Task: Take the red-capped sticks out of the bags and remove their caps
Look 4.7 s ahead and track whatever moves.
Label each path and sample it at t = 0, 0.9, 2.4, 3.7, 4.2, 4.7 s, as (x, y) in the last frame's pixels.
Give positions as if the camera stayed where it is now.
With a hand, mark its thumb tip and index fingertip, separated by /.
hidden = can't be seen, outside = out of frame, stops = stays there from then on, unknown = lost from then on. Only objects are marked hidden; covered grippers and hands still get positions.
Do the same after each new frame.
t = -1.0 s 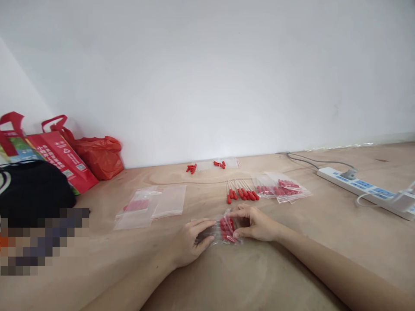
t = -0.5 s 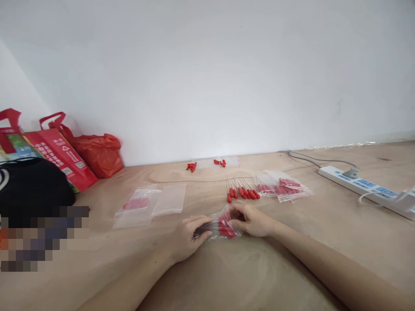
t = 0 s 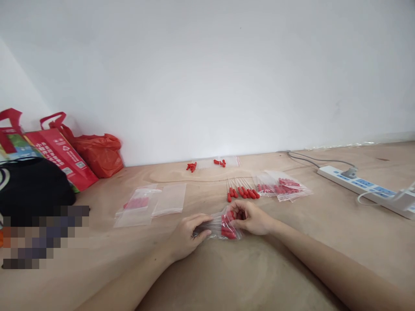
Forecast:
red-capped sticks: (224, 219) (248, 175) hidden hidden hidden hidden
bunch of red-capped sticks: (223, 232) (224, 229) (224, 228) (236, 219) (246, 206) (248, 176)
left hand: (209, 231)/(215, 221) (209, 233)/(215, 224) (210, 229)/(215, 222) (212, 243)/(217, 219) (210, 237)/(220, 220) (215, 253)/(225, 229)
right hand: (229, 226)/(231, 217) (255, 175)/(252, 172) (235, 235)/(223, 225) (237, 230)/(231, 220) (244, 203)/(245, 200) (249, 180)/(248, 175)

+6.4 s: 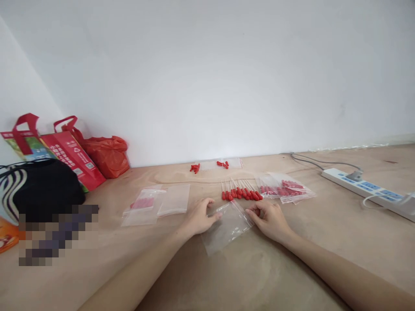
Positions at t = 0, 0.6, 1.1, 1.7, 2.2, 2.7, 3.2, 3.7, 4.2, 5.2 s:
clear zip bag: (226, 227) (164, 196) (161, 200) hidden hidden hidden hidden hidden hidden hidden
clear zip bag: (143, 202) hidden hidden (165, 190) (215, 225) (215, 228) (222, 227) (225, 228) (221, 226) (219, 233)
bunch of red-capped sticks: hidden hidden hidden (165, 189) (217, 224) (218, 231) (224, 228) (227, 231) (224, 227) (224, 234)
empty clear zip bag: (174, 200) (174, 200) (174, 200) (174, 200) (174, 200) (173, 196) (160, 198) stops
empty clear zip bag: (139, 214) (139, 214) (139, 214) (147, 216) (155, 218) (144, 217) (131, 223) stops
left hand: (221, 215)/(216, 208) (163, 192)/(154, 189) unknown
right hand: (247, 210)/(250, 216) (245, 213)/(248, 218) (246, 212)/(249, 218) (246, 215)/(247, 220) (242, 222)/(235, 217) (227, 256)/(215, 235) (245, 213)/(247, 217) (241, 215)/(245, 217) (242, 224)/(240, 228) (241, 228)/(240, 232)

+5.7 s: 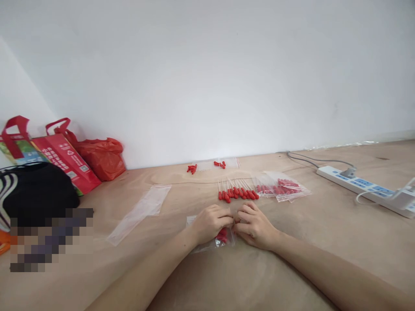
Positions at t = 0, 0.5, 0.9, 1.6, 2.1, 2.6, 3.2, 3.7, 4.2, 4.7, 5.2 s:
bunch of red-capped sticks: (220, 235) (221, 235) (220, 228) (220, 230) (220, 229) (220, 229) (222, 231) (231, 228) (248, 205) (233, 201) (209, 193)
left hand: (231, 222)/(232, 228) (229, 225)/(229, 231) (221, 216)/(227, 221) (209, 234)/(215, 221) (210, 232)/(214, 220) (210, 231)/(214, 224) (210, 233)/(215, 226) (210, 232)/(215, 225) (209, 234)/(214, 225) (225, 199)/(229, 210) (217, 189)/(217, 196)
right hand: (235, 226)/(235, 232) (235, 225)/(236, 233) (236, 226)/(236, 232) (230, 237)/(223, 217) (230, 245)/(225, 224) (231, 243)/(229, 228) (234, 240)/(230, 230) (236, 236)/(236, 233) (254, 206)/(251, 200) (241, 209)/(233, 203) (242, 217)/(234, 214)

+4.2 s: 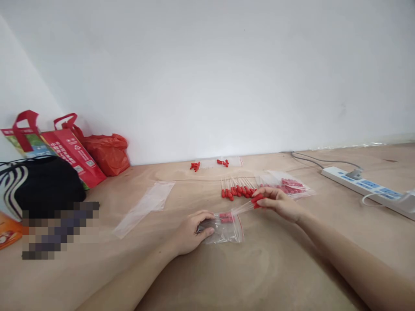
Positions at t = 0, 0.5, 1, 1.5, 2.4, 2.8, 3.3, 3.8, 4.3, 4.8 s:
clear zip bag: (222, 228) (220, 228) (220, 228) (220, 228) (220, 228) (222, 229) (222, 231) (221, 234) (222, 234) (207, 232)
bunch of red-capped sticks: (252, 203) (238, 198) (213, 190) stops
pair of red-capped sticks: (223, 218) (223, 217) (224, 216) (224, 216) (224, 217) (223, 218) (223, 219) (225, 226) (239, 223) (257, 203)
left hand: (213, 230)/(217, 221) (229, 196)/(232, 207) (221, 187)/(220, 193) (220, 184)/(217, 186) (210, 209)/(210, 205) (216, 239)/(222, 216) (216, 241)/(220, 215) (216, 242)/(219, 217) (214, 242)/(219, 217) (200, 229)/(201, 220)
right hand: (258, 203)/(255, 198) (245, 207)/(237, 200) (245, 214)/(237, 212) (244, 220)/(238, 221) (238, 224)/(233, 219) (233, 223)/(231, 218) (230, 230)/(231, 220) (233, 233)/(235, 225) (240, 232)/(245, 226) (264, 197)/(263, 197)

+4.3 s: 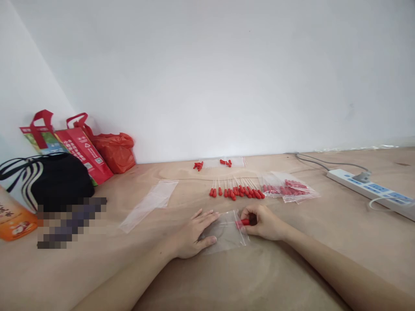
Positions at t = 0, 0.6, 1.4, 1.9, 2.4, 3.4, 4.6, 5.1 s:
clear zip bag: (224, 232) (209, 230) (162, 201) (148, 210) (145, 205) hidden hidden hidden
clear zip bag: (296, 187) (296, 187) (296, 187) (296, 187) (296, 187) (294, 185) (227, 227) (225, 238)
pair of red-capped sticks: (241, 222) (260, 203) (220, 187) (220, 191) (222, 190) hidden hidden hidden
empty clear zip bag: (136, 216) (136, 216) (132, 218) (130, 219) (131, 218) hidden (126, 220) (126, 220)
left hand: (216, 240)/(221, 216) (202, 226)/(204, 218) (158, 195)/(152, 193) (143, 206)/(134, 204) (139, 202)/(128, 200) (150, 190)/(156, 192) (216, 214)/(220, 210) (236, 219)/(246, 220)
right hand: (242, 231)/(246, 226) (266, 197)/(265, 198) (220, 191)/(218, 194) (218, 196)/(217, 193) (248, 202)/(242, 199) (288, 187)/(297, 182) (235, 207)/(237, 211) (240, 226)/(242, 210)

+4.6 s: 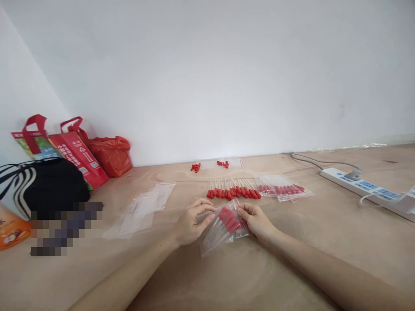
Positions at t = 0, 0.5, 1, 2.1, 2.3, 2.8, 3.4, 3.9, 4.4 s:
clear zip bag: (224, 228) (223, 239) (218, 242) (217, 242) (217, 242) (217, 242) (217, 242) (217, 242) (216, 233)
left hand: (213, 216)/(217, 212) (233, 220)/(243, 220) (235, 221)/(237, 226) (235, 223)/(240, 225) (236, 223)/(240, 226) (234, 221)/(234, 229) (233, 219)/(237, 227) (237, 226)/(236, 234) (229, 213)/(232, 222)
right hand: (232, 208)/(234, 212) (236, 227)/(239, 211) (234, 225)/(239, 209) (239, 232)/(236, 212) (238, 231)/(236, 213) (240, 234)/(239, 223) (241, 232)/(240, 238) (240, 230)/(238, 237) (241, 229)/(243, 235)

